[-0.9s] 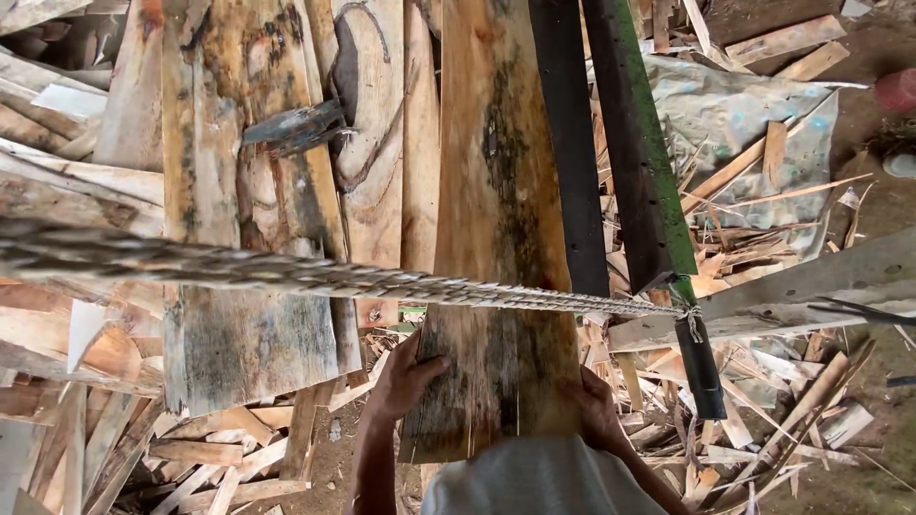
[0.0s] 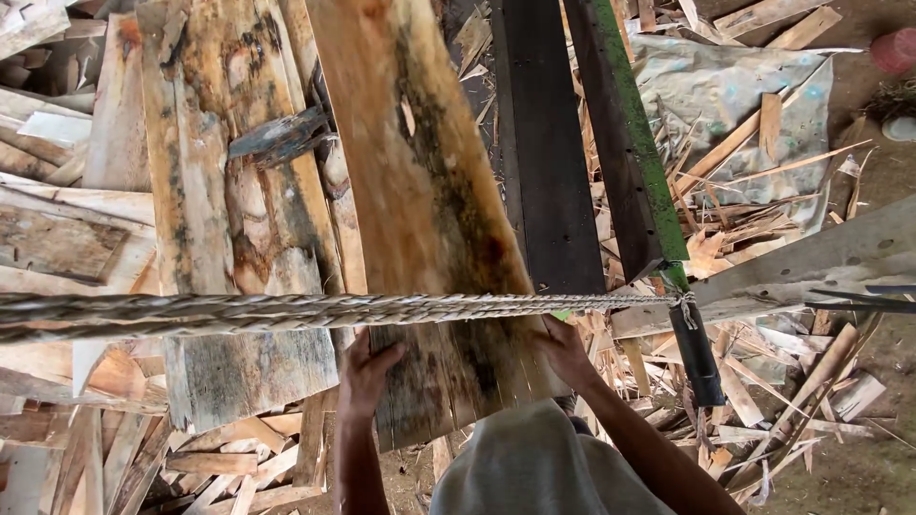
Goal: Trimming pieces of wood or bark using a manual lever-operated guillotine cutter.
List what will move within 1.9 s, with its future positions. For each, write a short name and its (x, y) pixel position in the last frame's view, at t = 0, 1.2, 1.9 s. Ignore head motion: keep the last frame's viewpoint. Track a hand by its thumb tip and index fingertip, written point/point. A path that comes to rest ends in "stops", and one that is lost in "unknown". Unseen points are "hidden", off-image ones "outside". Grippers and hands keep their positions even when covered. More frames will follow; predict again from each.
long brown wood sheet with dark stains: (429, 207) (517, 180) (486, 166)
left hand: (396, 344)/(398, 337) (446, 299)/(472, 295) (460, 272)/(457, 262)
right hand: (530, 337)/(541, 340) (690, 355)/(695, 352) (694, 347)/(696, 342)

